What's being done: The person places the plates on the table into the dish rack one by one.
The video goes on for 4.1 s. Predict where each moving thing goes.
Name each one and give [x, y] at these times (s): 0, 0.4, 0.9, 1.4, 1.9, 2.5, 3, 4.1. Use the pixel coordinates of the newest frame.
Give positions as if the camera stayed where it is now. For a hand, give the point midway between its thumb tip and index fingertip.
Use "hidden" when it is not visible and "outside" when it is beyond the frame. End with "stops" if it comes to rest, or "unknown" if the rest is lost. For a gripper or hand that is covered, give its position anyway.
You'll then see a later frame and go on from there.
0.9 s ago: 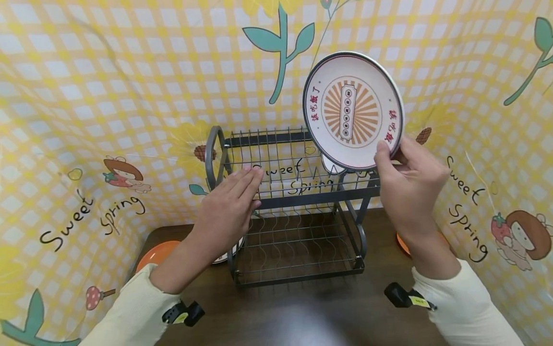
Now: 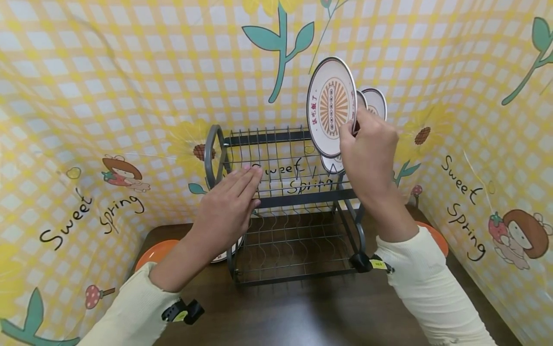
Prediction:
white plate with sunburst pattern: [332, 107] [328, 118] [326, 126] [324, 131] [326, 132] stops
right hand: [340, 117] [332, 121] [329, 127] [328, 131] [335, 134] [337, 132] [334, 132] [368, 166]

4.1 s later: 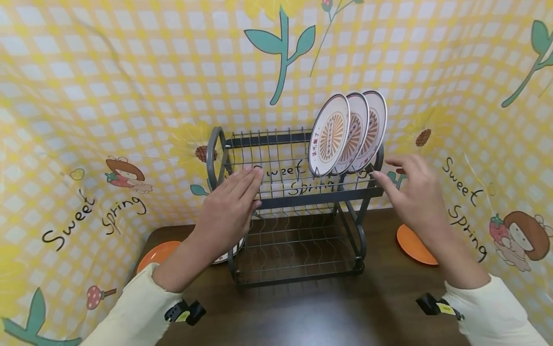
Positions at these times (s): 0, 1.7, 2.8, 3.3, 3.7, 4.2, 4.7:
white plate with sunburst pattern: [225, 254] [225, 254] [222, 236] [222, 235] [212, 234] [192, 230] [174, 232]
left hand: [253, 186] [194, 262] [198, 255] [191, 255] [180, 252] [151, 250] [128, 247]
right hand: [368, 168] [362, 184] stops

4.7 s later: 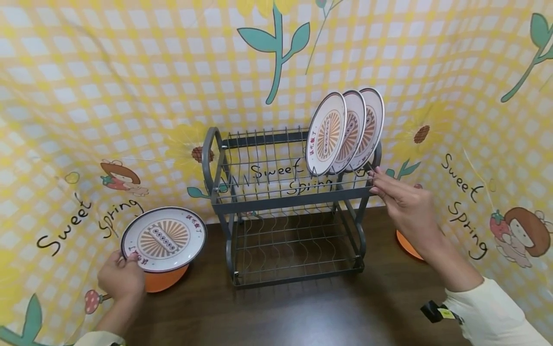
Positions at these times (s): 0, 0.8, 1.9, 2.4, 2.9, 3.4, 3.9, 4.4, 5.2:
white plate with sunburst pattern: [164, 239] [165, 233] [228, 217] [251, 210] [276, 210] [291, 214] [297, 210] [330, 153] [327, 104]
left hand: [125, 250] [122, 233] [183, 214] [204, 210] [229, 210] [243, 212] [241, 200] [244, 190] [249, 192]
right hand: [360, 185] [359, 184] [359, 183] [362, 182] [350, 179] [324, 213] [333, 218] [357, 177] [347, 146]

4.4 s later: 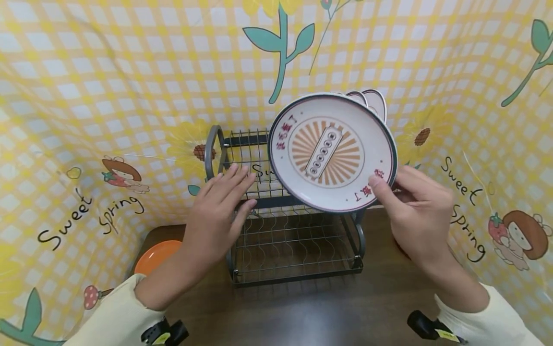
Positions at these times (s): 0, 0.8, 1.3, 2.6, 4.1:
white plate with sunburst pattern: [333, 153] [332, 105] [316, 115] [308, 134] [313, 135]
right hand: [360, 177] [351, 146] [326, 140] [311, 142] [311, 141]

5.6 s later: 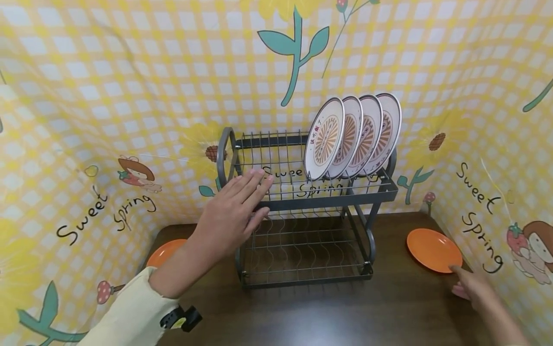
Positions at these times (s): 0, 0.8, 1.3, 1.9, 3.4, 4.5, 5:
orange plate: [435, 250] [436, 250] [437, 251] [440, 234] [448, 206] [406, 194] [379, 189]

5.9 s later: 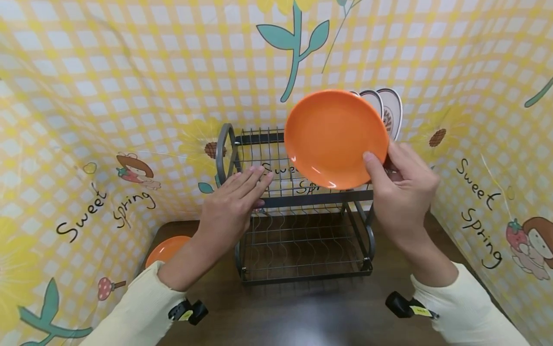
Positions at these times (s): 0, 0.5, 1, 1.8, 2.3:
orange plate: [336, 139] [314, 115] [297, 112] [295, 136] [293, 155]
right hand: [359, 143] [332, 111] [306, 102] [292, 129] [291, 128]

